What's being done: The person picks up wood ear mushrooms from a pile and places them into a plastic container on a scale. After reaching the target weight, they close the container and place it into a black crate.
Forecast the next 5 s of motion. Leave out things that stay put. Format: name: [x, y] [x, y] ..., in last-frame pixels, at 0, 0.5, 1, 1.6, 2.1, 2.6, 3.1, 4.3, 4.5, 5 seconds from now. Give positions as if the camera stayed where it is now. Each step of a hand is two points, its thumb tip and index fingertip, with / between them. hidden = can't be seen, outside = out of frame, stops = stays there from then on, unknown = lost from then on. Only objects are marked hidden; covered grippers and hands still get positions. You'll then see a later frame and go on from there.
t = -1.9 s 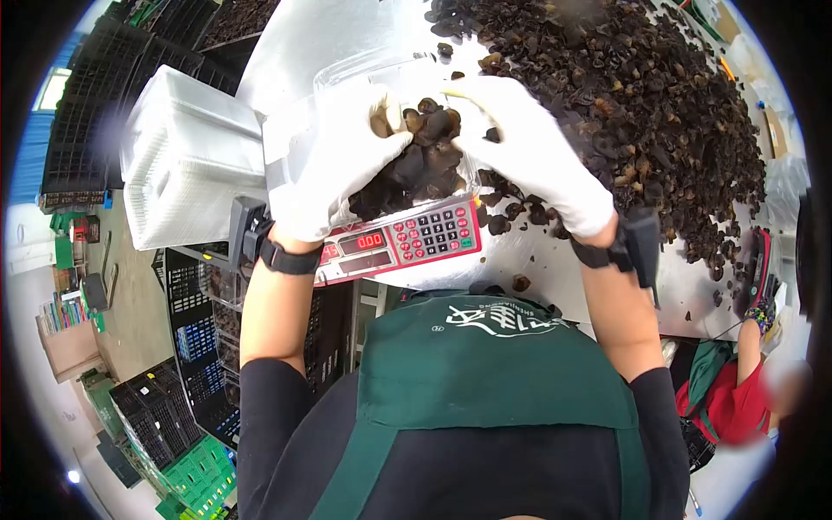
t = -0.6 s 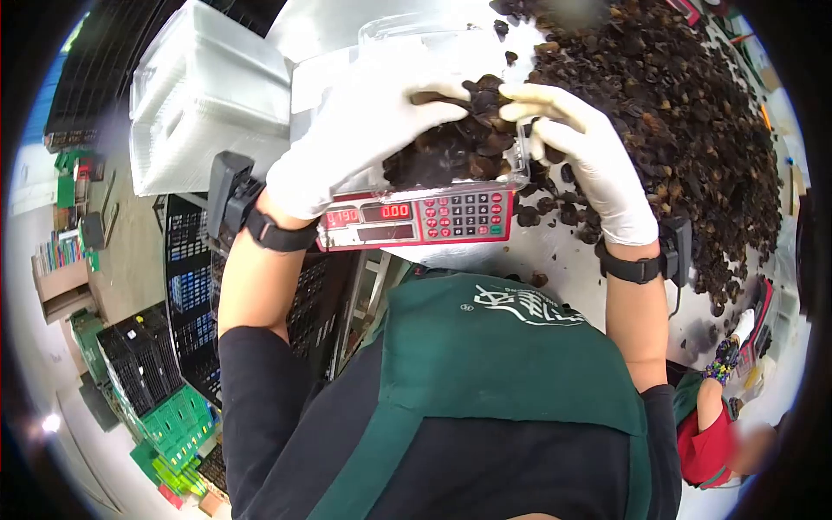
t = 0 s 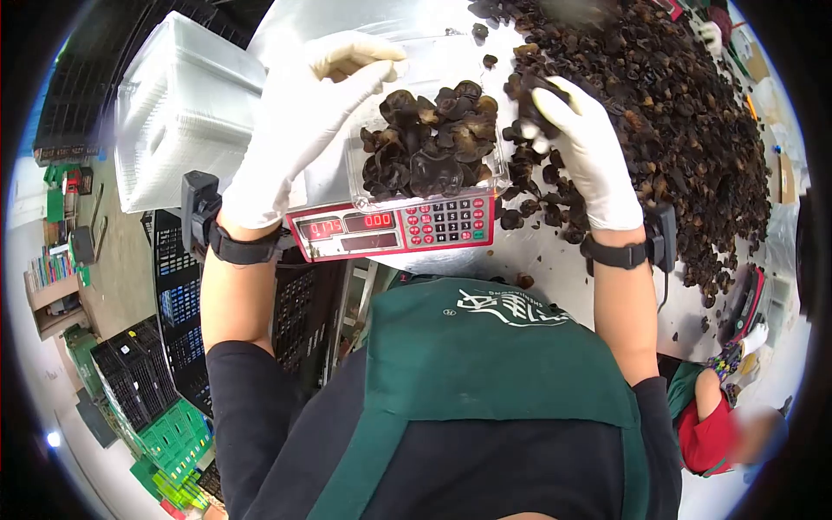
clear plastic clamshell container: [424, 120] [424, 120] [424, 120] [424, 120] [415, 116] [419, 126] [415, 134] [423, 134] [441, 123] [344, 191]
small clump of wood ear mushrooms: [538, 104] [567, 173] [574, 193] hidden hidden hidden hidden hidden hidden hidden
left hand: [390, 72]/[396, 61] [430, 164]/[441, 137] [418, 154]/[426, 134] [323, 85]/[319, 64] [346, 49]/[321, 24] [318, 78]/[326, 43] [328, 89]/[331, 55] [354, 197]/[359, 184] [365, 195]/[361, 166] [248, 294]/[237, 236]
right hand: [533, 93]/[520, 96] [558, 174]/[550, 167] [564, 193]/[554, 181] [630, 363]/[629, 362] [587, 224]/[580, 212] [486, 121]/[489, 94] [477, 125]/[470, 113] [500, 157]/[485, 129] [503, 160]/[494, 141] [428, 248]/[421, 190]

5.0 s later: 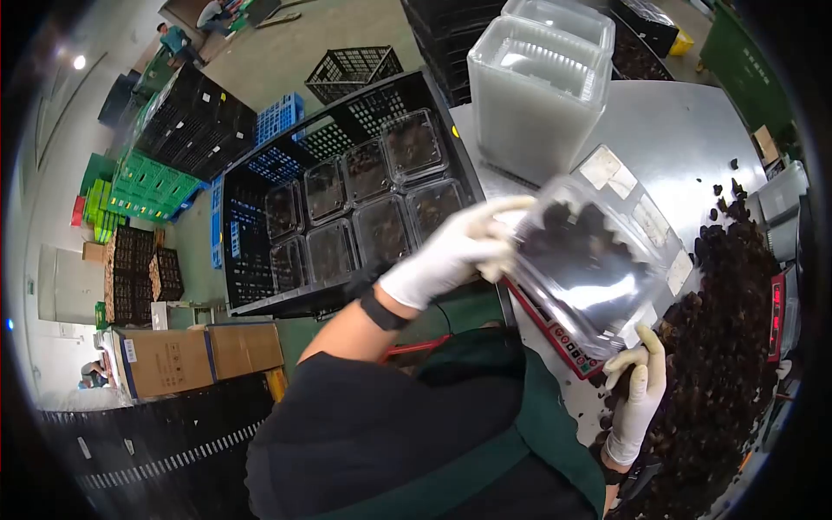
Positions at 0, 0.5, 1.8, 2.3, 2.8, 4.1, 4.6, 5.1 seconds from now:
clear plastic clamshell container: [585, 266] [341, 195] hidden hidden hidden hidden hidden hidden
clear plastic clamshell container: hidden hidden [668, 237] [654, 277] [642, 268] [653, 270] stops
handful of wood ear mushrooms: hidden hidden [648, 439] [652, 421] [670, 388] [602, 271] [602, 271] hidden
handful of wood ear mushrooms: hidden hidden hidden hidden hidden [683, 359] [673, 283] [632, 284]
left hand: [510, 250]/[527, 204] [339, 188]/[315, 183] [631, 279]/[641, 280] [617, 299]/[640, 299] [614, 277]/[645, 263] [608, 310]/[651, 276] [634, 297]/[669, 239] [627, 299]/[660, 263]
right hand: [642, 362]/[639, 326] [627, 355]/[625, 338] [633, 426]/[668, 429] [663, 415]/[662, 414] [706, 388]/[705, 376] [711, 364]/[704, 355] [711, 298]/[701, 277] [691, 355]/[712, 349]

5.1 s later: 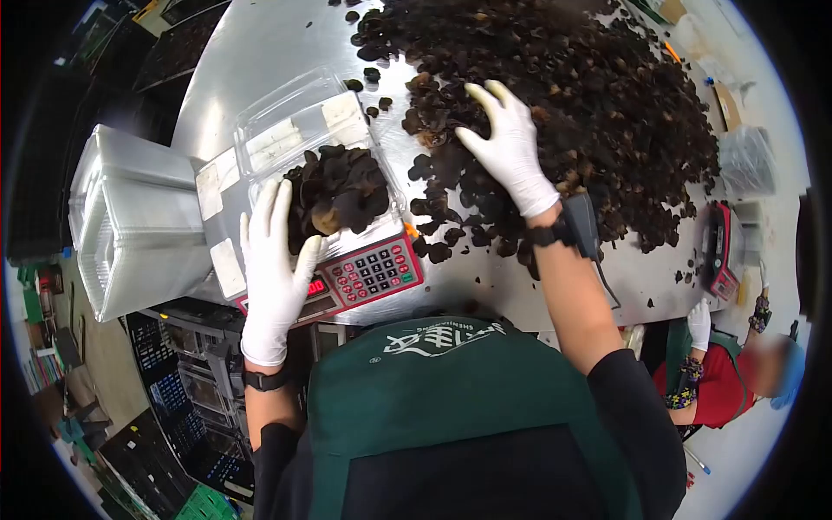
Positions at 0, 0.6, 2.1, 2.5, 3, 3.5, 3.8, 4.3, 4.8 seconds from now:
clear plastic clamshell container: [318, 169] [318, 169] [318, 169] [337, 163] [331, 187] [348, 174] [220, 324] [215, 421] hidden
left hand: [315, 238]/[284, 183] [199, 233]/[166, 206] [262, 223]/[235, 168] [246, 134]/[223, 126] [238, 256]/[248, 201] [270, 282]/[254, 239] [190, 397]/[174, 371] [224, 419]/[224, 412] [162, 394]/[152, 402]
right hand: [464, 125]/[473, 88] [493, 160]/[493, 139] [383, 138]/[373, 127] [446, 164]/[432, 153] [415, 186]/[404, 161] [390, 211]/[385, 172] [300, 317]/[289, 260] [370, 251]/[361, 223] [472, 231]/[451, 216]

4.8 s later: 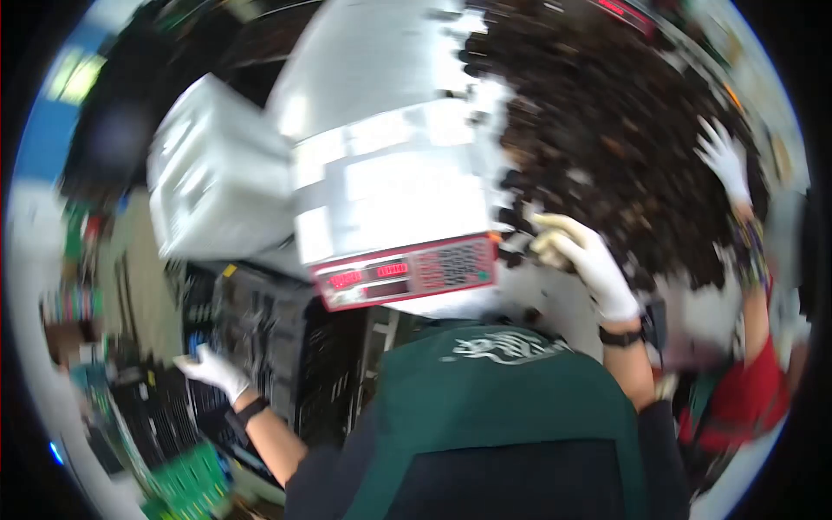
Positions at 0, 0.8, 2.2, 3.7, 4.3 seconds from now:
clear plastic clamshell container: hidden [164, 122] [407, 175] stops
handful of wood ear mushrooms: hidden hidden [553, 150] [441, 198] [441, 198]
large brown wood ear mushroom: hidden hidden hidden [525, 144] [560, 169]
left hand: [202, 343]/[188, 348] [185, 188]/[183, 173] [376, 218]/[376, 184] [417, 221]/[417, 168] [419, 218]/[421, 167]
right hand: [553, 237]/[535, 222] [569, 228]/[578, 189] [547, 125]/[536, 122] [523, 156]/[530, 141] [571, 158]/[549, 151]

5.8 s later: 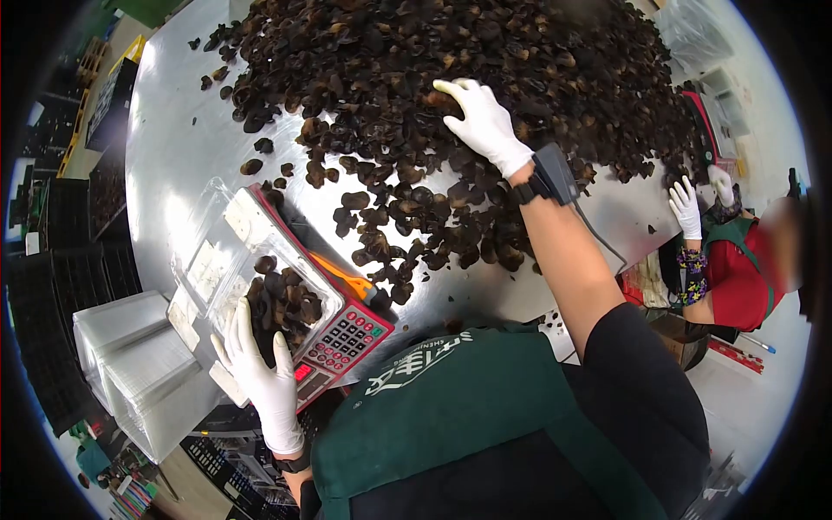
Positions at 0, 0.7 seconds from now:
reddish-brown wood ear mushroom clump: [442, 101] [370, 153]
right hand: [453, 111]/[445, 87] [375, 173]/[357, 153]

